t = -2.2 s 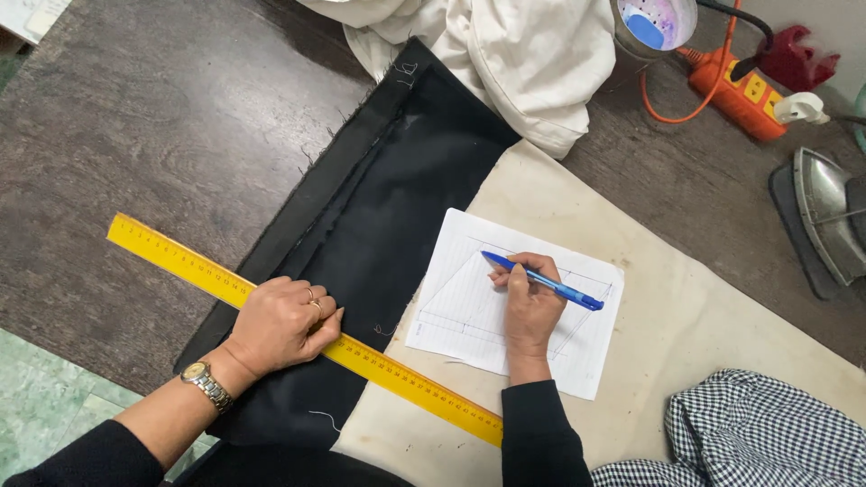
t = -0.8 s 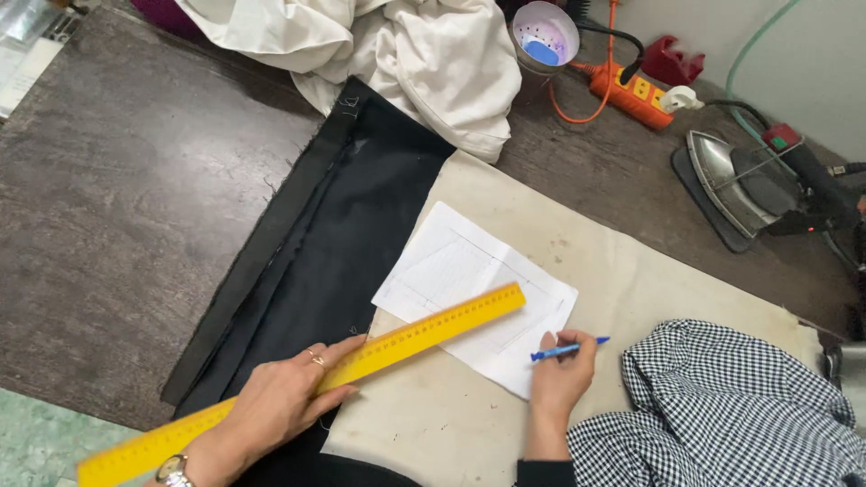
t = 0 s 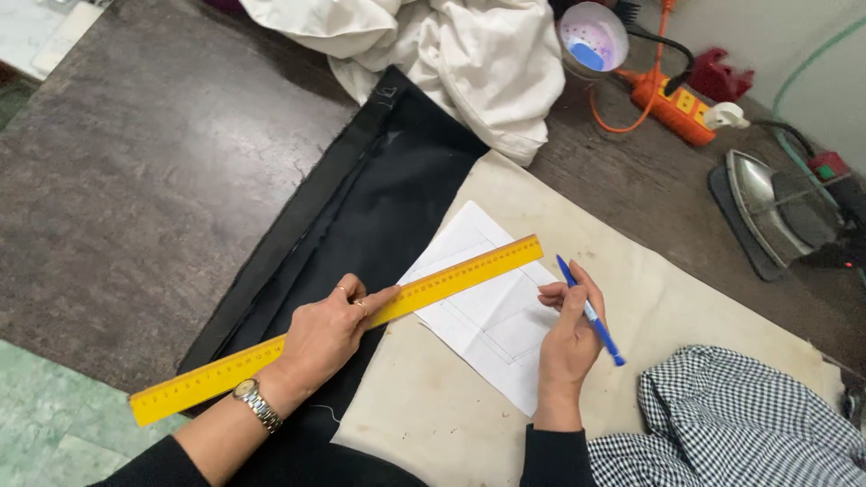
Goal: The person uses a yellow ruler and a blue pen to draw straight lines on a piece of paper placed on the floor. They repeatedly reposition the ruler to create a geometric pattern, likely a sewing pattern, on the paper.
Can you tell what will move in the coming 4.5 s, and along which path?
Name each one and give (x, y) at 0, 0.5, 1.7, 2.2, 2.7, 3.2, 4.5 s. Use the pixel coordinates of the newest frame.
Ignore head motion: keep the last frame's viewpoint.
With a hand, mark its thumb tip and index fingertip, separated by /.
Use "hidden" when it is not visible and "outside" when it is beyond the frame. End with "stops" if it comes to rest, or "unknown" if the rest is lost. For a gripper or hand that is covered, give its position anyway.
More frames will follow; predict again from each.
blue pen: (590, 310) (574, 285) (562, 272) (557, 267) (520, 260) (463, 253) (493, 241)
left hand: (372, 316)/(396, 289) (387, 319)/(386, 299) (392, 317)/(388, 301) (393, 315)/(381, 306) (391, 314)/(387, 298) (395, 314)/(370, 314) (392, 316)/(369, 314)
right hand: (583, 286)/(572, 266) (565, 261)/(549, 247) (551, 248)/(532, 242) (544, 245)/(525, 241) (483, 250)/(482, 248) (427, 257)/(427, 262) (458, 245)/(456, 252)

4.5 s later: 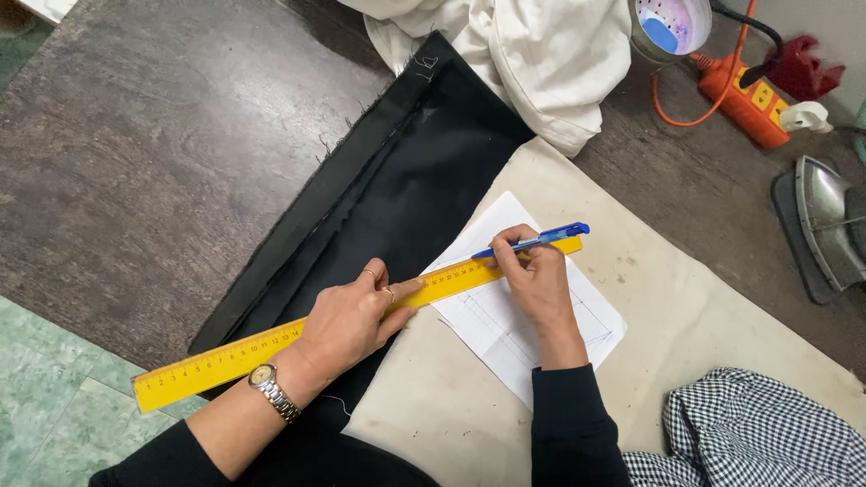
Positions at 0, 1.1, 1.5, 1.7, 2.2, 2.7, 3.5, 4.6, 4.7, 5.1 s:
yellow ruler: (363, 317) (366, 314) (368, 313) (370, 313) (378, 310) (394, 336) (340, 317) stops
blue pen: (532, 242) (574, 228) (572, 226) (578, 226) (584, 225) (681, 329) (618, 410) (631, 353) stops
white paper with drawn pattern: (522, 299) (522, 299) (522, 299) (522, 299) (522, 299) (523, 306) (523, 307) (549, 293) stops
left hand: (416, 315)/(390, 309) (414, 316)/(387, 310) (415, 315)/(391, 308) (414, 314)/(400, 303) (417, 315)/(385, 314) (395, 342)/(408, 296) (392, 276)/(395, 242) (454, 298)/(431, 300) stops
right hand: (492, 244)/(489, 250) (535, 226)/(529, 232) (535, 226)/(530, 232) (542, 223)/(536, 231) (548, 223)/(542, 229) (665, 297)/(660, 283) (592, 379)/(621, 387) (626, 334)/(630, 337) stops

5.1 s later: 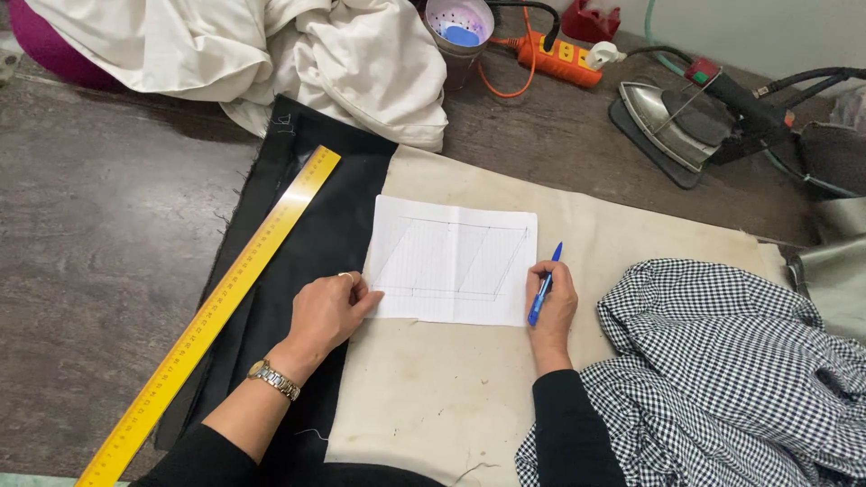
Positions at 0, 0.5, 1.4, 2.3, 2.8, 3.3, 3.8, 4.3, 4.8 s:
blue pen: (544, 284) (544, 283) (545, 283) (544, 283) (544, 284) (544, 284) (545, 284) (545, 285) (509, 309)
right hand: (537, 271)/(538, 274) (537, 272)/(537, 274) (536, 272)/(536, 273) (537, 272)/(536, 274) (536, 272)/(536, 273) (536, 272)/(537, 273) (538, 272)/(537, 273) (537, 272)/(537, 273) (494, 293)/(484, 287)

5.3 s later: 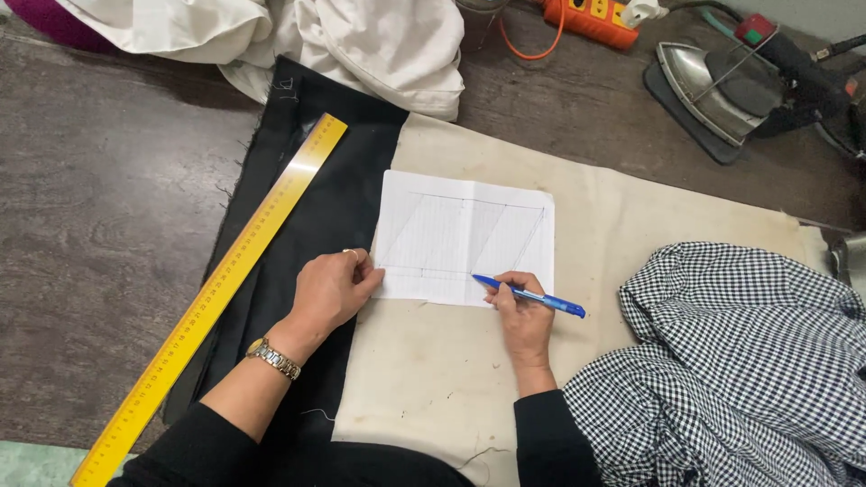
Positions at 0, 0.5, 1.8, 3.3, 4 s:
blue pen: (529, 295) (528, 295) (553, 303) (557, 295) (544, 293)
white paper with drawn pattern: (464, 242) (464, 242) (464, 242) (469, 249) (445, 247)
left hand: (379, 276)/(364, 285) (378, 277)/(364, 286) (375, 281)/(359, 290) (461, 323)/(472, 296) (457, 323)/(471, 299)
right hand: (501, 284)/(497, 280) (498, 283)/(497, 280) (544, 281)/(539, 268) (549, 277)/(563, 264) (538, 275)/(543, 263)

